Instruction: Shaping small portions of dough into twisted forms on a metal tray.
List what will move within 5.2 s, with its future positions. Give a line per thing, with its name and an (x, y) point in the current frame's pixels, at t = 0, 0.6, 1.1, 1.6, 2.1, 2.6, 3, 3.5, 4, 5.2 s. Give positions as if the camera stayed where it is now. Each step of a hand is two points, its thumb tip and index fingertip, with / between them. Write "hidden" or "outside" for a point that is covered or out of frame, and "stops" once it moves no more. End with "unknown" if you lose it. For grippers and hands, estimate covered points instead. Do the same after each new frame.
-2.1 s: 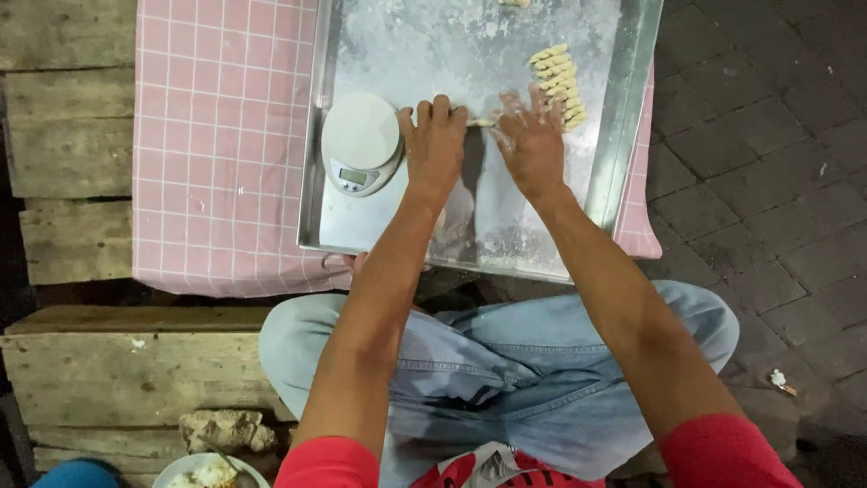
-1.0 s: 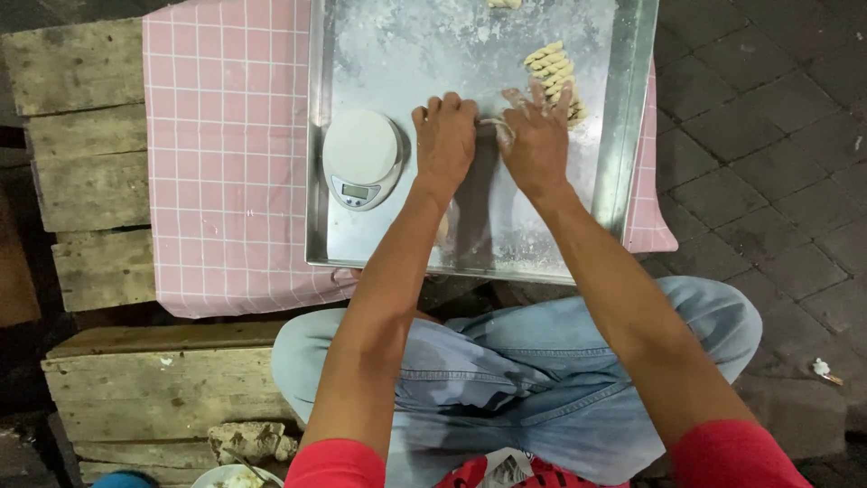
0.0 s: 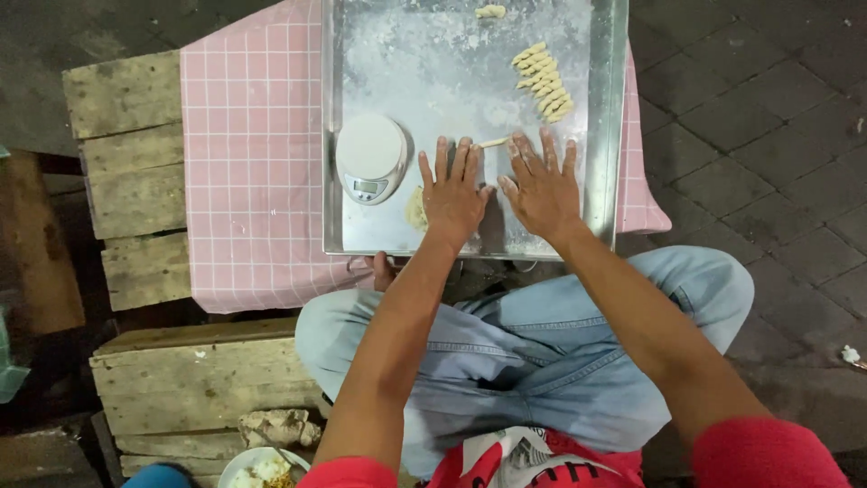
thin dough strand: (492, 142) (485, 154) (494, 171) (482, 179) (519, 142) (509, 152) (501, 159) (497, 163) (499, 179) (514, 202)
left hand: (492, 188)/(474, 149) (484, 172)/(477, 136) (484, 218)/(465, 176) (461, 183)/(458, 180) (492, 153)/(498, 143) (495, 172)/(501, 132) (496, 203)/(484, 164) (488, 192)/(489, 149) (487, 220)/(466, 180) (496, 209)/(496, 195)
right hand: (500, 180)/(511, 147) (479, 162)/(488, 131) (511, 201)/(519, 170) (496, 186)/(504, 169) (542, 157)/(537, 138) (499, 164)/(512, 135) (508, 200)/(522, 166) (492, 183)/(508, 150) (510, 218)/(527, 187) (558, 215)/(561, 201)

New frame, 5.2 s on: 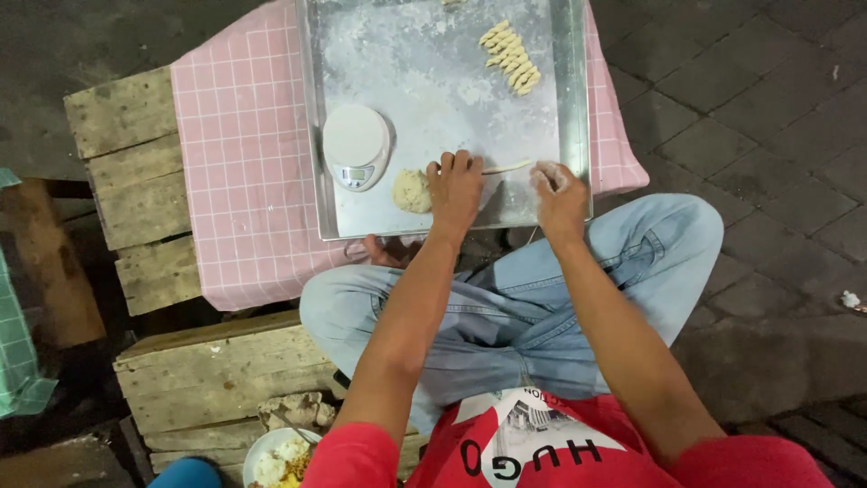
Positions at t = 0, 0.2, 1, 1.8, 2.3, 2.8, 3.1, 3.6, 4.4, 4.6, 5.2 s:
left hand: (477, 180)/(475, 166) (486, 181)/(479, 176) (498, 185)/(498, 180) (492, 176)/(491, 164) (475, 164)/(468, 159) (494, 175)/(491, 181) (498, 175)/(495, 177) (494, 170)/(490, 171) (490, 176)/(485, 178) (492, 182)/(486, 176) (491, 175)/(486, 165)
right hand: (534, 177)/(536, 164) (518, 182)/(517, 177) (512, 180)/(512, 171) (504, 187)/(499, 180) (503, 181)/(503, 179) (506, 176)/(508, 173) (505, 179)/(506, 173) (501, 179)/(503, 169) (495, 184)/(503, 169) (497, 186)/(505, 170) (495, 186)/(497, 173)

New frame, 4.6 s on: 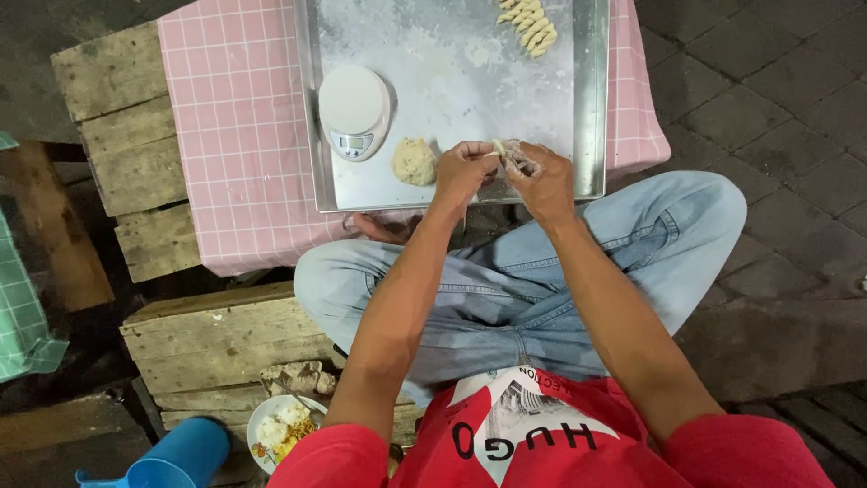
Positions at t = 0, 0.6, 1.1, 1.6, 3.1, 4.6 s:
left hand: (497, 159)/(492, 152) (497, 151)/(492, 139) (490, 146)/(482, 143) (486, 145)/(480, 143) (493, 148)/(491, 147) (494, 161)/(489, 141)

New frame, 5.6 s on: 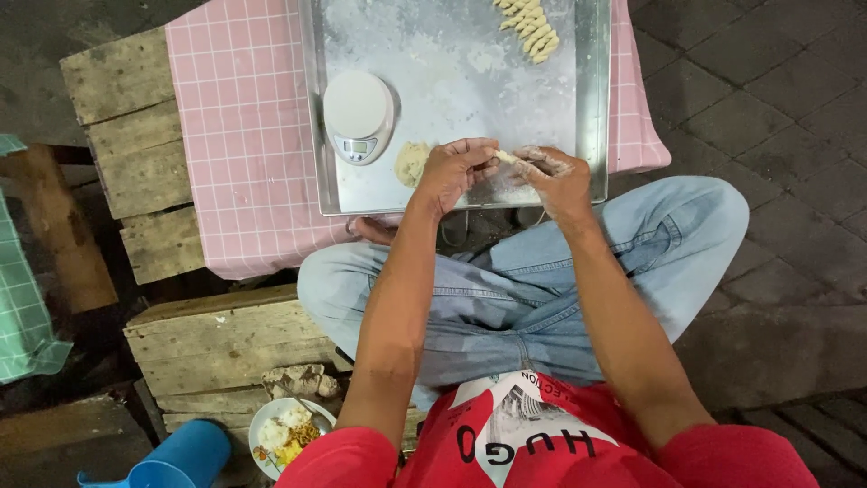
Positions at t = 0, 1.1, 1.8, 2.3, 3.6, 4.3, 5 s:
left hand: (492, 150)/(494, 144) (493, 155)/(490, 151) (493, 169)/(495, 168) (477, 177)/(480, 172) (453, 161)/(451, 151) (360, 153)/(354, 137) (493, 165)/(498, 155)
right hand: (510, 165)/(516, 151) (530, 158)/(525, 146) (525, 168)/(522, 159) (535, 172)/(535, 154) (501, 179)/(532, 145) (544, 148)/(538, 120) (568, 49)/(570, 41)

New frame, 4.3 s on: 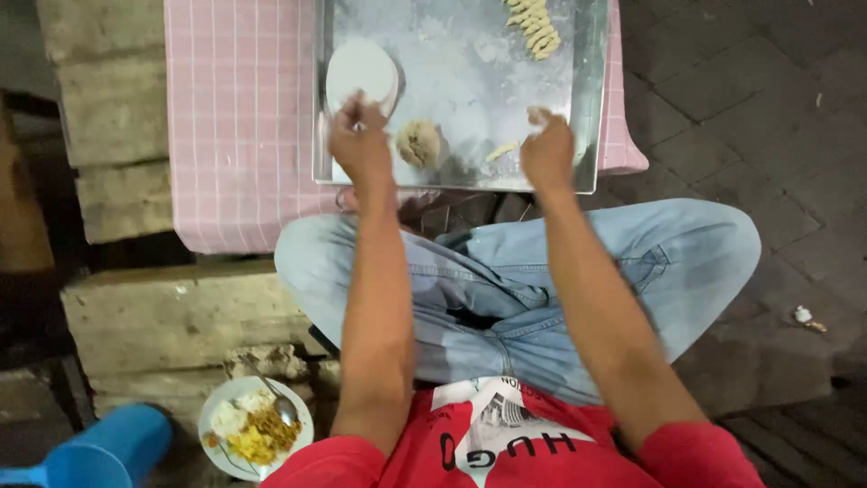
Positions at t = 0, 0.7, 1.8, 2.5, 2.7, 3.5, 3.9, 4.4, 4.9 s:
thin dough strand: (503, 150) (507, 138) outside outside outside outside outside outside outside
left hand: (369, 105)/(364, 89) (489, 148)/(495, 139) outside outside outside (460, 14)/outside outside (463, 89)/(466, 59) (432, 160)/(412, 123)
right hand: (539, 134)/(535, 107) (570, 40)/(571, 35) (575, 21)/(574, 16) (570, 23)/(570, 16) (571, 22)/(570, 16) (531, 56)/(529, 55) (532, 56)/(533, 52) (532, 67)/(529, 58) (483, 121)/(479, 103)

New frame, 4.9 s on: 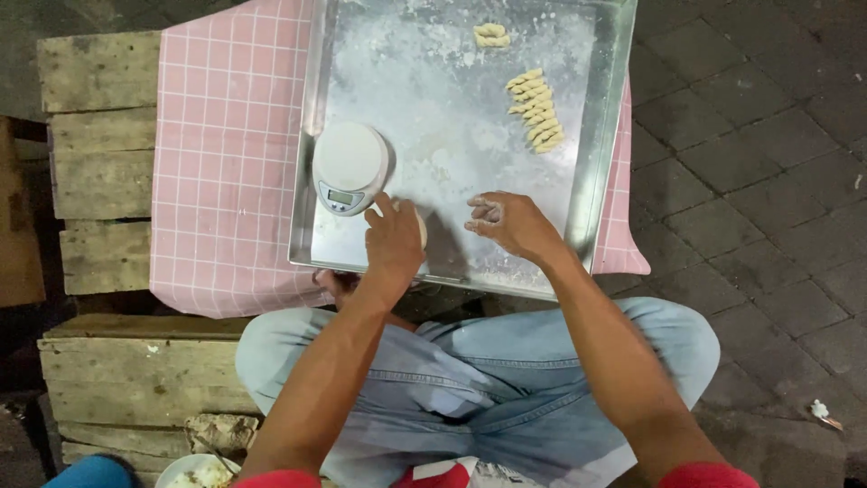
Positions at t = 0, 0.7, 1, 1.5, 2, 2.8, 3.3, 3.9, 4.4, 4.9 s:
large dough ball: (410, 228) (427, 232) (463, 216) (463, 183) (462, 224) (463, 235) (478, 190) (466, 197) (470, 209) (479, 193)
left hand: (418, 252)/(400, 214) (432, 251)/(414, 217) (446, 240)/(440, 182) (418, 209)/(394, 155) (421, 193)/(392, 151) (418, 193)/(395, 155) (428, 203)/(405, 163) (436, 212)/(419, 176) (477, 255)/(468, 206) (501, 188)/(482, 151)
right hand: (471, 229)/(471, 205) (464, 223)/(466, 201) (468, 206)/(473, 176) (444, 168)/(454, 127) (437, 228)/(441, 183) (445, 251)/(451, 222) (480, 170)/(476, 155) (470, 185)/(477, 160) (489, 215)/(500, 192) (513, 217)/(523, 193)

